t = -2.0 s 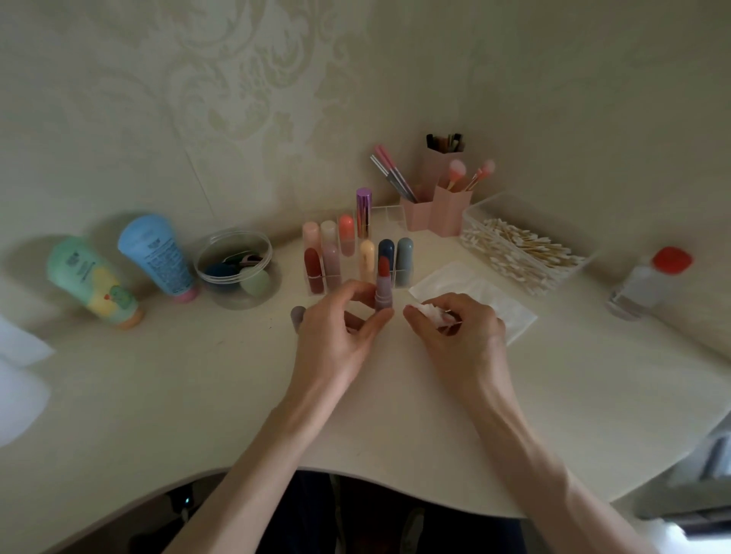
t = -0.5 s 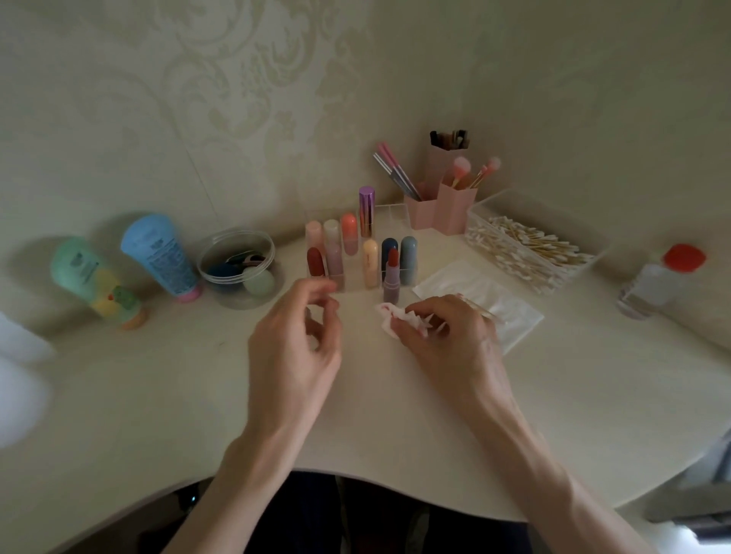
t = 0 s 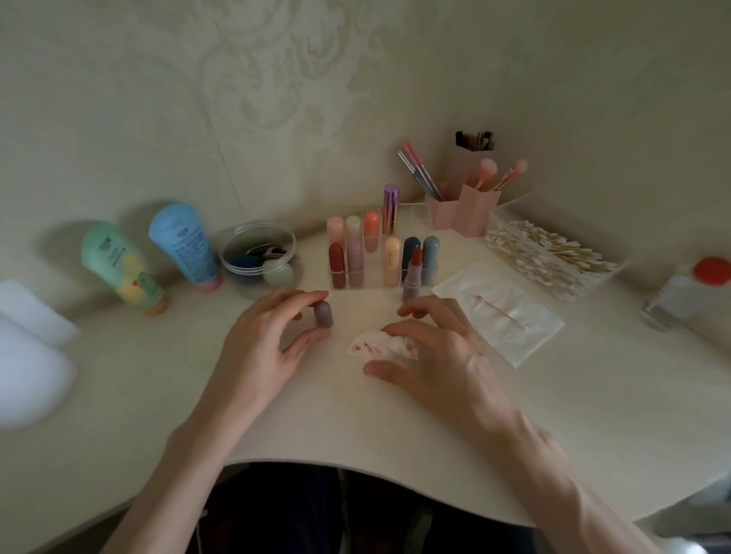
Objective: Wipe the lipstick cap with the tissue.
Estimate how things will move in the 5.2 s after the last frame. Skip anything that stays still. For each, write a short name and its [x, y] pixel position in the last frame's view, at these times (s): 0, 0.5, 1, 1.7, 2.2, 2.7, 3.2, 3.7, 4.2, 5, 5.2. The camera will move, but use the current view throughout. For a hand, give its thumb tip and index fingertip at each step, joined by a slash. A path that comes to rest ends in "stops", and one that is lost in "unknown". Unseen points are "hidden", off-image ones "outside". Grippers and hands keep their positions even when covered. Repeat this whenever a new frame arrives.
lilac lipstick cap: [323, 313] [327, 313] [355, 320] [360, 321] [364, 325] [356, 321] [358, 328] [362, 328] stops
crumpled lipstick-stained tissue: [383, 348] [393, 350] [412, 318] [411, 342] [414, 341] [388, 362] [395, 352] [403, 347] [401, 363] [402, 354] [403, 355]
left hand: [328, 334]/[323, 300] [330, 320]/[327, 302] [346, 330]/[346, 314] [352, 328]/[352, 316] [361, 338]/[353, 324] [345, 322]/[360, 323] [355, 333]/[363, 326] [358, 329]/[365, 327] [369, 349]/[364, 329] [362, 338]/[369, 327] [366, 346]/[365, 318]
right hand: [373, 362]/[386, 337] [376, 350]/[391, 346] [414, 312]/[414, 300] [378, 338]/[377, 324] [378, 343]/[375, 329] [383, 339]/[364, 326] [378, 344]/[372, 339] [376, 344]/[371, 332] [381, 345]/[375, 336] stops

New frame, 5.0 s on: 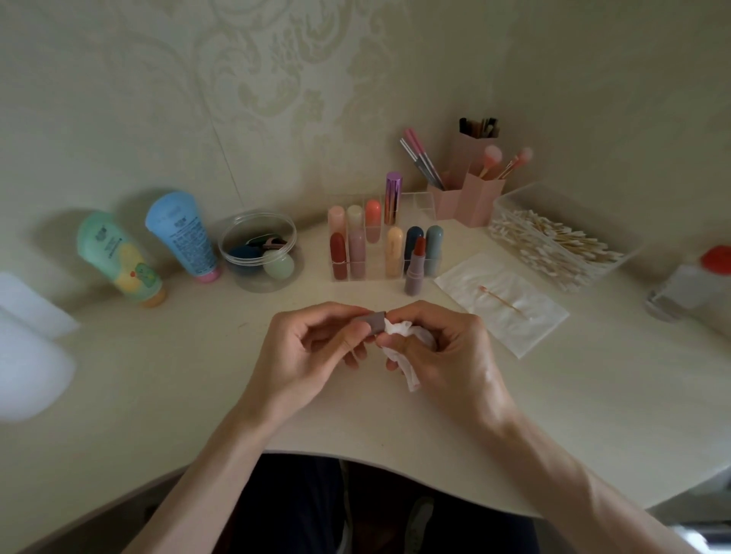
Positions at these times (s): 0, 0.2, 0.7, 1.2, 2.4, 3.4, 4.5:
left hand: [365, 329]/[371, 318] [369, 338]/[368, 309] [367, 330]/[365, 300] [372, 339]/[370, 304] [364, 336]/[367, 317] [374, 332]/[370, 311] [370, 341]/[373, 320]

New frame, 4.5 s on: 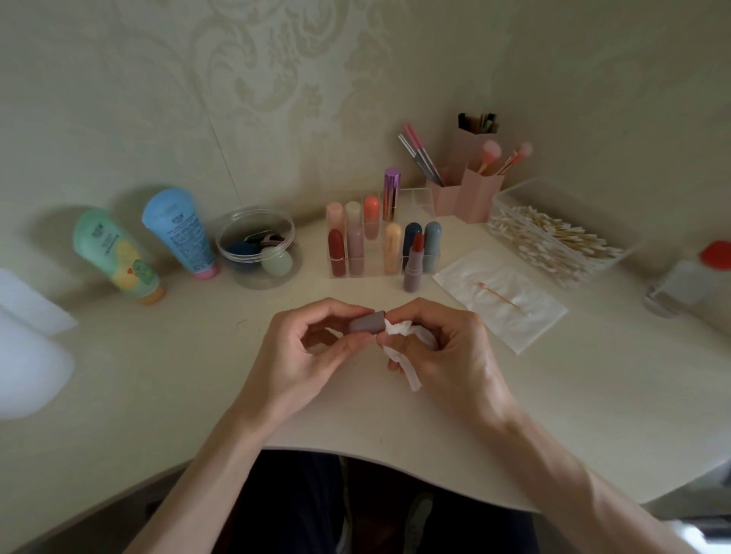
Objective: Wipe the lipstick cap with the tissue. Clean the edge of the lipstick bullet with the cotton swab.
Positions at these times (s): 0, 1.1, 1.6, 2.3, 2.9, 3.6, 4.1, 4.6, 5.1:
open red lipstick in lilac tube: [413, 264] [413, 264] [413, 264] [413, 264] [413, 264] [406, 248] [390, 289] [389, 294] [389, 297]
lilac lipstick cap: [367, 323] [346, 297] [346, 307] [327, 297] [331, 290] stops
crumpled lipstick-stained tissue: [407, 345] [412, 333] [430, 336] stops
stained wooden cotton swab: [500, 296] [500, 296] [496, 291] [491, 286] [480, 288] [480, 282] [427, 301] [416, 309] [410, 317]
left hand: [368, 337]/[371, 316] [344, 307]/[351, 292] [351, 321]/[354, 301] [328, 305]/[331, 296] [367, 284]/[362, 269] [420, 261]/[403, 264] [398, 320]/[401, 318] [398, 329]/[403, 318] [399, 334]/[404, 317]
right hand: [395, 339]/[382, 331] [411, 305]/[391, 303] [476, 296]/[472, 283] [503, 293]/[502, 289] [490, 292]/[487, 292] [485, 287]/[481, 287] [432, 304]/[420, 296] [417, 314]/[411, 310] [412, 323]/[407, 319]

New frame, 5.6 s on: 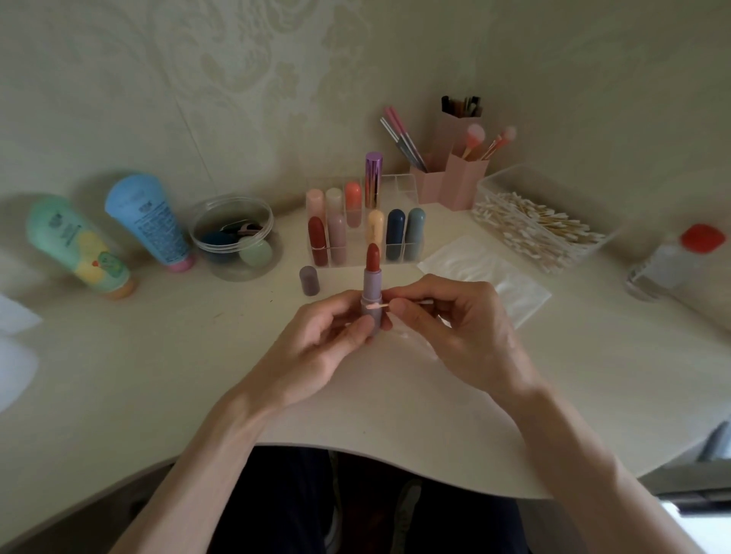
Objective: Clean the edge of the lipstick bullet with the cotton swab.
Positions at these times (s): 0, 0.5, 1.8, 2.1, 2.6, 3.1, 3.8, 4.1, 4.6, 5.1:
left hand: [378, 322]/[390, 319] [380, 333]/[369, 305] [375, 325]/[377, 296] [369, 321]/[376, 289] [361, 312]/[362, 294] [363, 312]/[361, 295] [360, 311]/[370, 293] [374, 321]/[371, 292] [367, 319]/[363, 293] [373, 322]/[373, 295]

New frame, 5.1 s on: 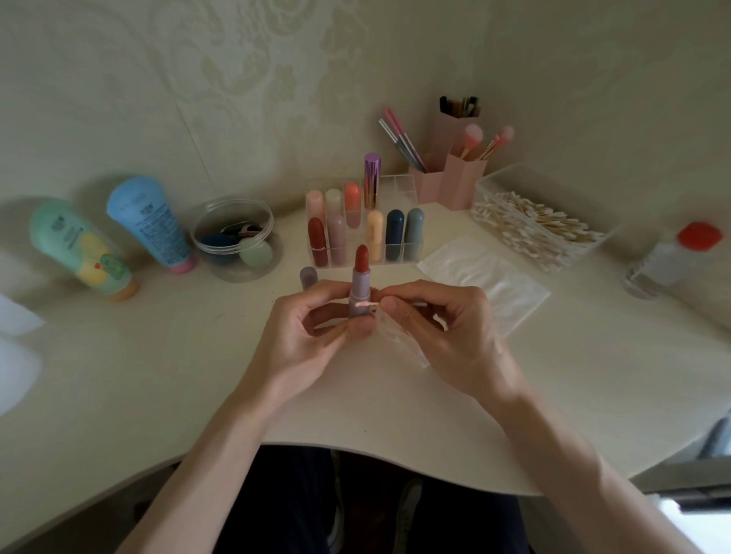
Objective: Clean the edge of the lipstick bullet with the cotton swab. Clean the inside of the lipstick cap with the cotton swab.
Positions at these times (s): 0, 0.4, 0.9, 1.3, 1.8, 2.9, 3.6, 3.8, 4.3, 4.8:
open red lipstick in lilac tube: [360, 283] [368, 281] [366, 286] [361, 282] [361, 282] [401, 248] [405, 251] stops
stained wooden cotton swab: [385, 304] [390, 301] [387, 304] [397, 293] [390, 302] [465, 268] [457, 274] [456, 274] [454, 277] [450, 280]
left hand: [373, 322]/[373, 295] [365, 319]/[368, 290] [362, 317]/[374, 290] [362, 317]/[361, 290] [356, 314]/[361, 290] [407, 268]/[401, 247] [409, 275]/[401, 253] [406, 275]/[399, 261] [408, 275]/[401, 258] [377, 262]/[374, 252]
right hand: [390, 305]/[379, 297] [394, 302]/[383, 297] [392, 306]/[381, 298] [403, 299]/[392, 292] [395, 304]/[385, 302] [459, 262]/[453, 263] [452, 271]/[443, 271] [452, 270]/[441, 272] [451, 272]/[440, 272] [446, 275]/[435, 275]

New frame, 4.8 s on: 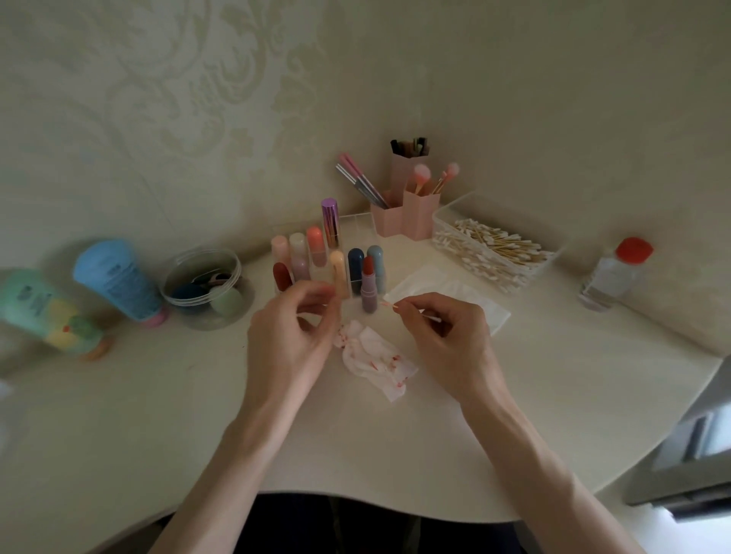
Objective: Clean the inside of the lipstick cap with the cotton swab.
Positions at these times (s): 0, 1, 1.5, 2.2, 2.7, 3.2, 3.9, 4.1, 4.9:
lilac lipstick cap: [282, 322] [296, 325] [317, 337] [310, 342] [312, 343] [314, 346] [307, 340] [307, 340] [354, 307]
stained wooden cotton swab: [410, 311] [386, 320] [360, 331] [348, 352] [350, 344] [354, 343] [350, 351] [378, 333] [446, 308]
left hand: [338, 301]/[336, 291] [291, 329]/[293, 305] [311, 341]/[320, 324] [307, 344]/[312, 326] [311, 350]/[315, 329] [313, 355]/[317, 331] [306, 348]/[310, 326] [306, 346]/[309, 325] [352, 312]/[355, 299]
right hand: [406, 306]/[395, 307] [377, 324]/[371, 326] [361, 331]/[357, 329] [349, 350]/[348, 351] [352, 339]/[350, 346] [358, 336]/[358, 346] [354, 347]/[349, 363] [372, 325]/[366, 346] [451, 310]/[452, 299]

